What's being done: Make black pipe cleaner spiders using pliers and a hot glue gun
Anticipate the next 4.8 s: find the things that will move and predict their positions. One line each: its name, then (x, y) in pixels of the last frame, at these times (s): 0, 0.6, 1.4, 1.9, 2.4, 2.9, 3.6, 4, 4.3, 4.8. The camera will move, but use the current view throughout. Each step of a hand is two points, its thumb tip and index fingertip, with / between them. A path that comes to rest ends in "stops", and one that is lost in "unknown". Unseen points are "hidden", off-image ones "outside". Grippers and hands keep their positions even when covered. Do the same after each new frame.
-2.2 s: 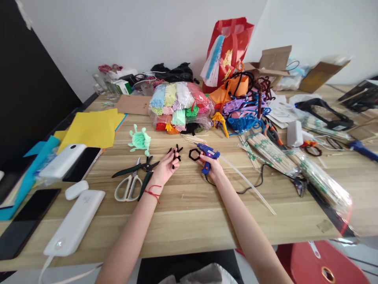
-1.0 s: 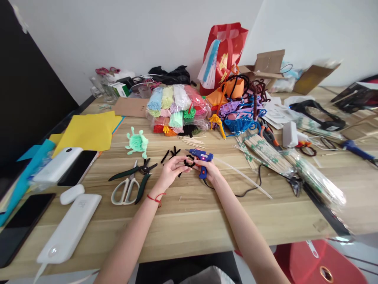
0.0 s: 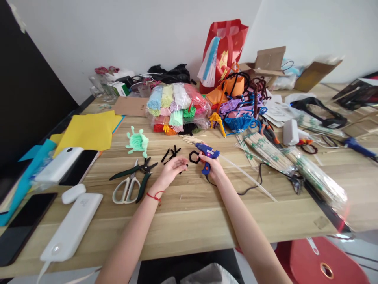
blue hot glue gun: (207, 152) (207, 153) (206, 155) (209, 152) (204, 155) (204, 155) (199, 156) (194, 163) stops
short black pipe cleaner piece: (184, 169) (180, 167) (175, 165) (174, 160) hidden hidden (175, 163) (181, 168) (180, 174) (179, 171)
left hand: (187, 166)/(186, 162) (189, 168)/(185, 163) (184, 161)/(183, 160) (176, 163)/(180, 158) (179, 157)/(185, 156) (178, 157)/(185, 157) (181, 162)/(183, 161) (178, 166)/(183, 155) (177, 167)/(183, 160) (179, 166)/(182, 166)
right hand: (200, 157)/(202, 146) (199, 159)/(201, 147) (198, 158)/(202, 148) (204, 151)/(206, 143) (202, 151)/(196, 146) (201, 152)/(195, 149) (201, 153)/(193, 149) (193, 160)/(186, 155) stops

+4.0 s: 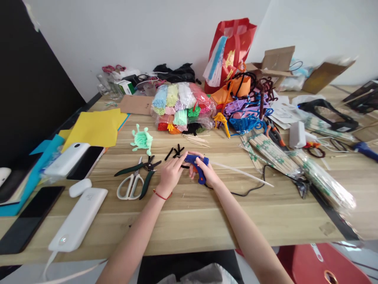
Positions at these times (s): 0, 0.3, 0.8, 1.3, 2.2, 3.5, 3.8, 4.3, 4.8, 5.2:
blue hot glue gun: (198, 163) (196, 163) (196, 162) (196, 162) (195, 163) (196, 162) (199, 160) (197, 163) (199, 161) (205, 157)
short black pipe cleaner piece: (185, 166) (183, 173) (182, 170) (182, 170) (181, 165) (181, 171) (176, 169) (176, 167) (171, 162) (164, 153)
left hand: (182, 165)/(187, 154) (180, 165)/(187, 159) (183, 164)/(186, 165) (184, 165)/(186, 164) (181, 164)/(184, 165) (185, 164)/(184, 165) (185, 163)/(185, 163) (185, 162)/(185, 163) (176, 158)/(176, 159) (167, 153)/(170, 158)
right hand: (197, 159)/(190, 154) (196, 160)/(188, 154) (197, 158)/(187, 156) (197, 157)/(188, 155) (193, 160)/(186, 157) (198, 155)/(186, 155) (203, 152)/(188, 153) (198, 156)/(185, 156) (201, 153)/(189, 153) (208, 149)/(197, 147)

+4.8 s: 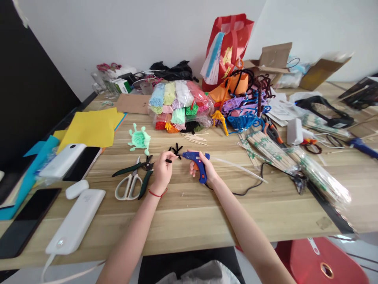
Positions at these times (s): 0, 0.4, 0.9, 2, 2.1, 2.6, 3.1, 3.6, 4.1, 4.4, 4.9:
blue hot glue gun: (197, 159) (203, 155) (201, 155) (204, 154) stops
short black pipe cleaner piece: (169, 161) (161, 153) (168, 158) (167, 160) (168, 160) (168, 159) (169, 161) (170, 160) stops
left hand: (174, 157)/(173, 158) (165, 153)/(168, 157) (177, 154)/(177, 160) (173, 154)/(176, 156) (173, 154)/(176, 156) (173, 154)/(176, 156) (173, 155)/(177, 157) stops
right hand: (199, 152)/(187, 152) (206, 147)/(195, 146) (206, 147)/(196, 153) (200, 150)/(203, 156) (200, 150)/(204, 156) (202, 151)/(206, 155) (201, 150)/(204, 155) (203, 150)/(203, 155) (202, 149)/(206, 156) (202, 150)/(207, 155) (203, 151)/(209, 153)

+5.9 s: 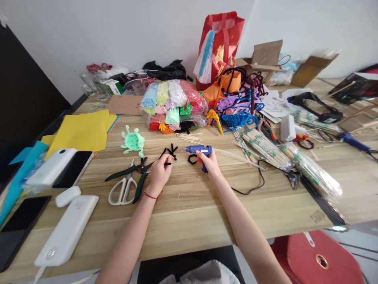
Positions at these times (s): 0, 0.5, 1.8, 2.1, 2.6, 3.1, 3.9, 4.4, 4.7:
blue hot glue gun: (200, 151) (201, 152) (188, 157) stops
short black pipe cleaner piece: (168, 164) (168, 164) (173, 169) (174, 170) (174, 168) (172, 169) (172, 163) stops
right hand: (197, 151)/(204, 151) (196, 151)/(202, 153) (186, 161)/(191, 154) stops

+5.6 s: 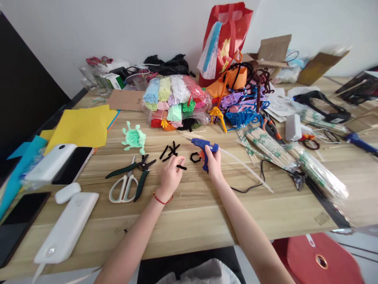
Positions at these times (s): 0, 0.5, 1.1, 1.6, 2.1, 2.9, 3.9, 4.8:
blue hot glue gun: (205, 148) (199, 150) (199, 151) (201, 150) (202, 150) (200, 151) (199, 152) (199, 155)
short black pipe cleaner piece: (181, 167) (172, 163) (174, 166) (175, 168) stops
right hand: (207, 146)/(209, 148) (201, 149)/(203, 150) (198, 151)/(197, 155) (199, 150)/(199, 155) (201, 151)/(201, 155) (196, 152)/(198, 155) (195, 153)/(196, 157) (194, 155)/(197, 153)

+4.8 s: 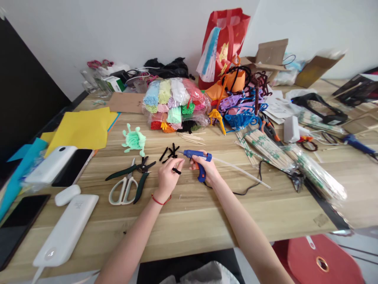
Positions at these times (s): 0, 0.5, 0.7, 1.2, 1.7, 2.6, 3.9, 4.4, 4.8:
blue hot glue gun: (198, 157) (200, 157) (200, 157) (199, 157) (199, 157) (191, 161) (190, 160) (196, 154) (198, 155)
short black pipe cleaner piece: (177, 171) (177, 171) (177, 171) (177, 172) (177, 172) (176, 170) (180, 164) (179, 165) (178, 169)
right hand: (194, 157)/(196, 155) (195, 158)/(196, 161) (196, 158)/(196, 160) (193, 159)/(194, 162) (194, 159)/(194, 159) (193, 155)/(188, 162) (187, 163)/(185, 157) (194, 156)/(194, 151) (203, 149)/(195, 159)

